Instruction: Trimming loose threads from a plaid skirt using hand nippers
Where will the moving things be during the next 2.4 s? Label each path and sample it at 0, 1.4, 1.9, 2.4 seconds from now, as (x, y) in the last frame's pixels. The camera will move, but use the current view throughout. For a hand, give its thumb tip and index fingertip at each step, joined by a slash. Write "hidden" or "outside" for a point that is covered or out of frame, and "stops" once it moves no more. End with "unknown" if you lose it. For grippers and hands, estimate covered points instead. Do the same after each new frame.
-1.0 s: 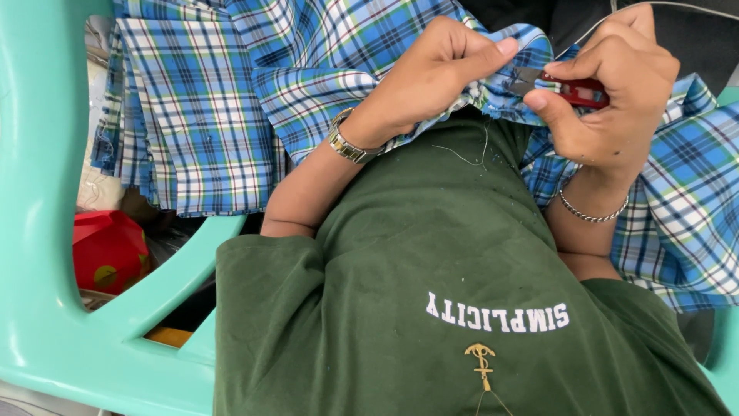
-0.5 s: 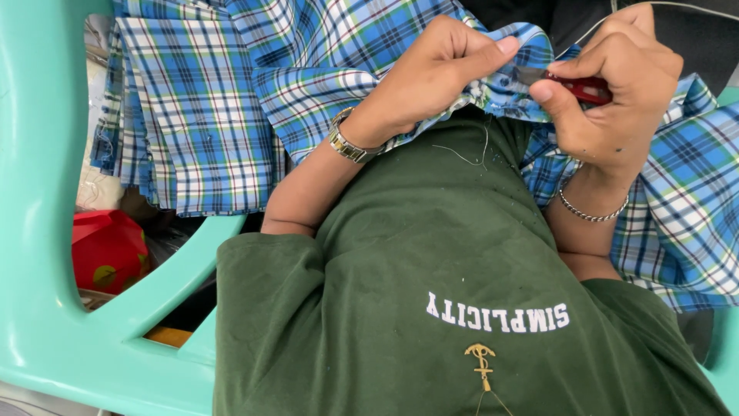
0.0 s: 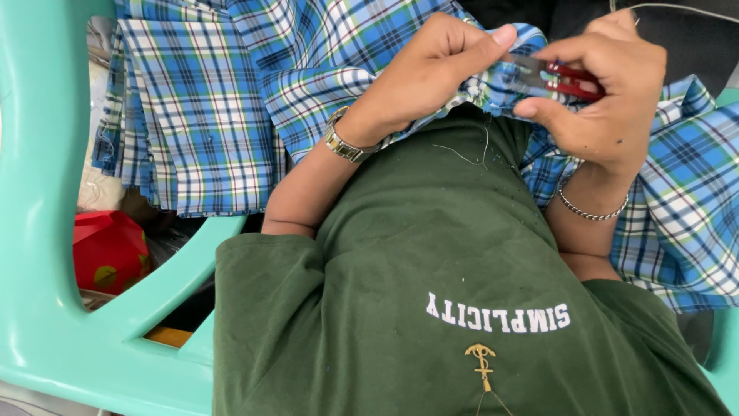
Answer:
blue plaid skirt: (491, 84) (500, 48) (514, 63) (532, 81)
red-handled thread nippers: (555, 79) (658, 107) (591, 86) (603, 78)
right hand: (516, 113)/(538, 68) (606, 92)/(643, 109) (546, 75)/(582, 93) (554, 69)/(592, 80)

